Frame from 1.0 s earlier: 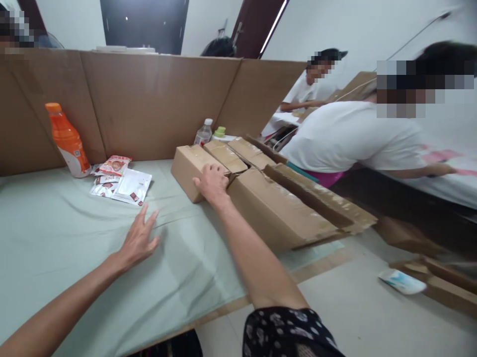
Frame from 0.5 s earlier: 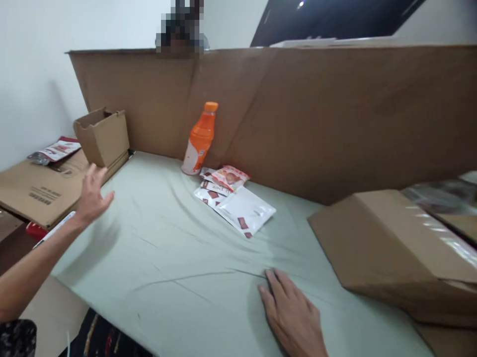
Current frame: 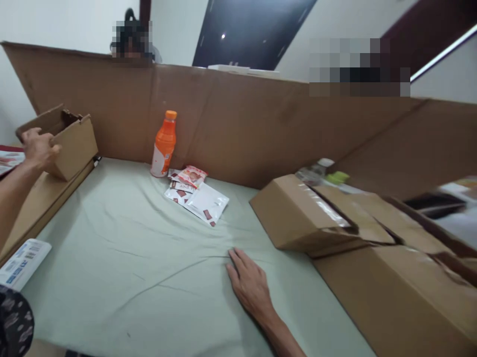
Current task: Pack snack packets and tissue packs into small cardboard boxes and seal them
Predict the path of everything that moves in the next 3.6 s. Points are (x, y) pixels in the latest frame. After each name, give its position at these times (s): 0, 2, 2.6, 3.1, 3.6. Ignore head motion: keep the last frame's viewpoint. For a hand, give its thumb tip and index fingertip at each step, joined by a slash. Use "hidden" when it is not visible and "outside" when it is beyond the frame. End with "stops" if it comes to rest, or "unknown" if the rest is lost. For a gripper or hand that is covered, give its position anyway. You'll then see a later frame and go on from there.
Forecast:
small cardboard box with torn flaps: (66, 142) hidden (188, 260) stops
pink snack packet: (191, 177) (194, 172) (271, 195) (272, 261) (254, 218)
right hand: (230, 265)/(225, 253) (189, 181)/(189, 173) (283, 197)/(272, 194) (378, 294)/(291, 244) (288, 236)/(266, 230)

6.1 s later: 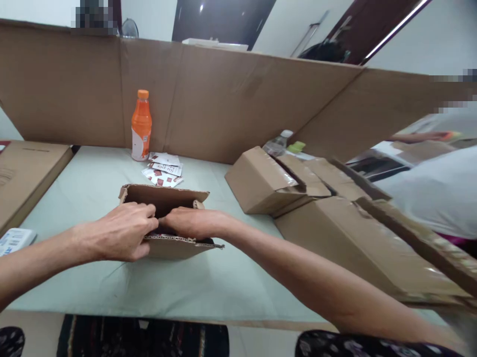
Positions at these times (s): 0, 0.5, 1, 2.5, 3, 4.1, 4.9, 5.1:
white snack packet with brown squares: (165, 163) (165, 163) (165, 164) (314, 98) (155, 216) (168, 219) hidden hidden
white snack packet with brown squares: (162, 178) (162, 178) (162, 178) (162, 178) (162, 178) (161, 160) (167, 158) (167, 158)
right hand: (173, 230)/(165, 238) (184, 160)/(176, 159) (170, 171)/(172, 166) (251, 159)/(255, 164) (178, 217)/(170, 219) (169, 168)/(163, 166) (211, 223)/(202, 216) (207, 228)/(192, 234)

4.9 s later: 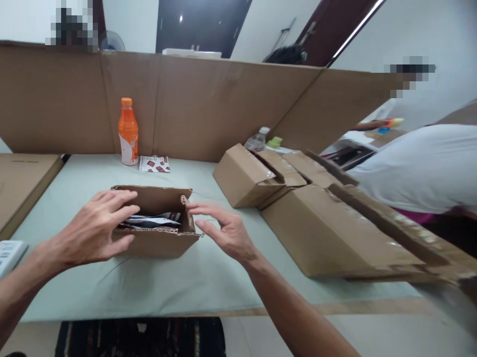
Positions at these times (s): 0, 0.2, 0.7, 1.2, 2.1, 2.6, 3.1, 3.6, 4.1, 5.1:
small cardboard box with torn flaps: (155, 223) (151, 226) (154, 224) (150, 226) (282, 244) (293, 225) stops
left hand: (126, 231)/(134, 218) (111, 238)/(114, 206) (115, 226)/(114, 207) (115, 223)/(127, 210) (254, 213)/(247, 192) (163, 227)/(163, 216) (161, 262)/(159, 241) (160, 285)/(161, 258) (160, 279)/(159, 252) (163, 289)/(160, 261)
right hand: (195, 220)/(187, 214) (191, 225)/(179, 232) (198, 202)/(190, 193) (171, 254)/(162, 217) (303, 266)/(319, 243) (310, 262)/(347, 249) (194, 236)/(196, 220) (196, 270)/(197, 249) (268, 299)/(263, 279) (365, 316)/(364, 324)

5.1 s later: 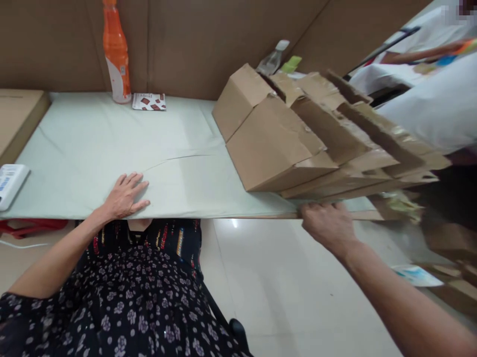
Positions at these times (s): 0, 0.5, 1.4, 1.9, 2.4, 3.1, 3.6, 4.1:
small cardboard box with torn flaps: (274, 147) (274, 147) (274, 147) (242, 147) (206, 147) (163, 167) (159, 165) (170, 162)
left hand: (147, 201)/(147, 184) (145, 194)/(145, 179) (129, 207)/(136, 191) (158, 176)/(157, 163) (138, 150)/(127, 123) (128, 192)/(117, 140) (127, 192)/(116, 140) (131, 199)/(118, 148)
right hand: (305, 210)/(303, 217) (304, 211)/(311, 208) (358, 193)/(339, 199) unknown

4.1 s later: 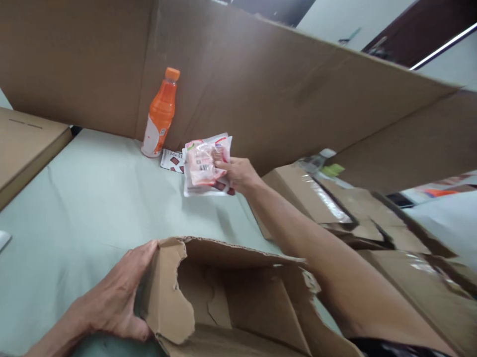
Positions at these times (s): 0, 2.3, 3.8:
small cardboard box with torn flaps: (231, 297) outside outside
pink snack packet: (203, 165) (176, 163) (176, 163)
small taped cardboard box: (306, 203) (292, 207) outside
left hand: (152, 335)/(152, 243) (103, 224)/(98, 192) outside/(145, 258)
right hand: (211, 156)/(215, 166) (300, 198)/(309, 211) unknown

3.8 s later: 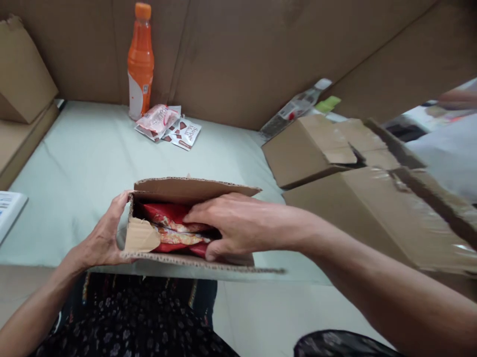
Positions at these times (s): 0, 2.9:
small taped cardboard box: (190, 226) outside
small taped cardboard box: (358, 218) (268, 207)
left hand: (145, 256)/(127, 190) (155, 225)/(141, 165)

